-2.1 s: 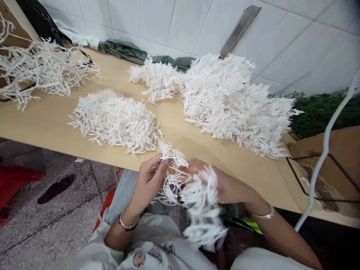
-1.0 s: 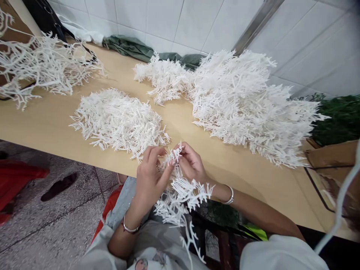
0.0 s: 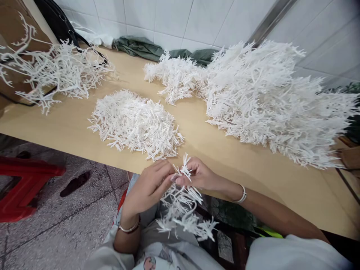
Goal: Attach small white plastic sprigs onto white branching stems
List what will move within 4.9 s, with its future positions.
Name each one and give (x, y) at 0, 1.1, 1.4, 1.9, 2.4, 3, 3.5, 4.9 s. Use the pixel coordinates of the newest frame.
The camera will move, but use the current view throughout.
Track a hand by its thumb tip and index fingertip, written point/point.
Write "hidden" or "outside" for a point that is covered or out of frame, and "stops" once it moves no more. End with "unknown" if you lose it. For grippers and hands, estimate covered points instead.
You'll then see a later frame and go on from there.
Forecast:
white branching stem with sprigs: (183, 204) (193, 196) (200, 190) (199, 185) (198, 188) (196, 189) (201, 192) (207, 239)
right hand: (175, 185)/(186, 188) (194, 168)/(204, 173) (202, 167)/(210, 168) (192, 158)/(207, 165) (191, 164)/(208, 170) (190, 166)/(208, 174) (193, 174)/(206, 179) (227, 204)/(212, 218)

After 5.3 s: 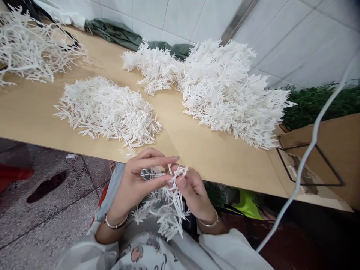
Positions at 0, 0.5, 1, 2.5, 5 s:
white branching stem with sprigs: (168, 201) (167, 198) (164, 196) (177, 188) (185, 188)
left hand: (171, 175)/(179, 161) (168, 171)/(174, 159) (167, 166)/(160, 162) (143, 127)/(140, 127) (126, 93)/(115, 104)
right hand: (179, 178)/(175, 192) (179, 173)/(172, 187) (162, 180)/(176, 191) (184, 182)/(199, 192) (196, 178)/(201, 184)

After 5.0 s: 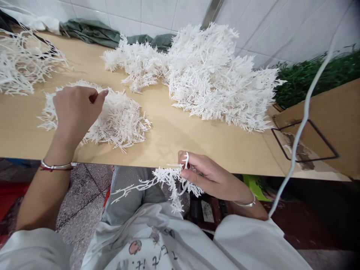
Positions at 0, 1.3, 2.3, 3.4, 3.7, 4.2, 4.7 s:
white branching stem with sprigs: (172, 182) (182, 185) (177, 193) (166, 191) (162, 193) (165, 205) (166, 216)
left hand: (106, 96)/(98, 108) (101, 129)/(95, 134) (162, 177)/(162, 173) (165, 187)/(155, 170) (162, 183)/(149, 180) (156, 192)/(144, 186) (138, 199)/(121, 208)
right hand: (180, 171)/(187, 177) (183, 170)/(195, 179) (174, 169)/(185, 178) (164, 185)/(172, 189) (165, 188)/(170, 194) (165, 195)/(172, 198) (160, 210)/(176, 205)

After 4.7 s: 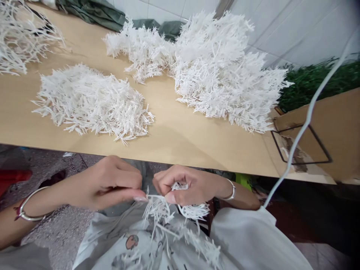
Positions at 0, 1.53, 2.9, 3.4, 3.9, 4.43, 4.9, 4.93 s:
white branching stem with sprigs: (172, 211) (177, 175) (196, 217) (179, 195) (184, 190) (187, 200) (191, 215) (191, 215)
left hand: (142, 194)/(125, 202) (113, 76)/(107, 87) (140, 186)/(115, 197) (103, 78)/(100, 78) (111, 82)/(101, 69) (165, 183)/(153, 195) (157, 204)/(136, 210) (157, 204)/(137, 212)
right hand: (166, 206)/(182, 201) (171, 154)/(184, 171) (176, 213)/(198, 201) (166, 178)/(186, 182) (174, 173)/(194, 180) (170, 191)/(188, 191) (171, 213)/(187, 209) (171, 213)/(186, 209)

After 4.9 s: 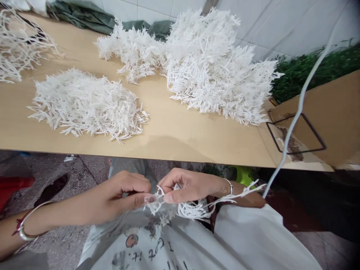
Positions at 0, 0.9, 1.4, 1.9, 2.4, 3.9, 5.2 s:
white branching stem with sprigs: (183, 205) (177, 210) (181, 189) (177, 175) (174, 175) (183, 178) (180, 196)
left hand: (150, 196)/(131, 205) (145, 204)/(130, 220) (106, 141)/(99, 154) (92, 71)/(80, 80) (90, 66)/(88, 54) unknown
right hand: (163, 204)/(179, 200) (162, 206)/(179, 207) (176, 177)/(188, 183) (173, 160)/(185, 170) (169, 162)/(183, 170) (172, 160)/(183, 168) (161, 190)/(189, 182)

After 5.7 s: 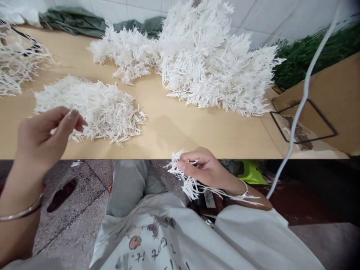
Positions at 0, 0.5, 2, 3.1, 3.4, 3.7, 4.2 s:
white branching stem with sprigs: (188, 181) (188, 179) (178, 197) (179, 199) (187, 184) (185, 179) (185, 177)
small white plastic sprig: hidden hidden hidden hidden (128, 186) (148, 170) (132, 136)
right hand: (177, 166)/(200, 172) (176, 167)/(199, 171) (161, 188)/(185, 180) (189, 216)/(213, 205) (193, 191)/(215, 194) (184, 181)/(207, 185) (180, 167)/(198, 176)

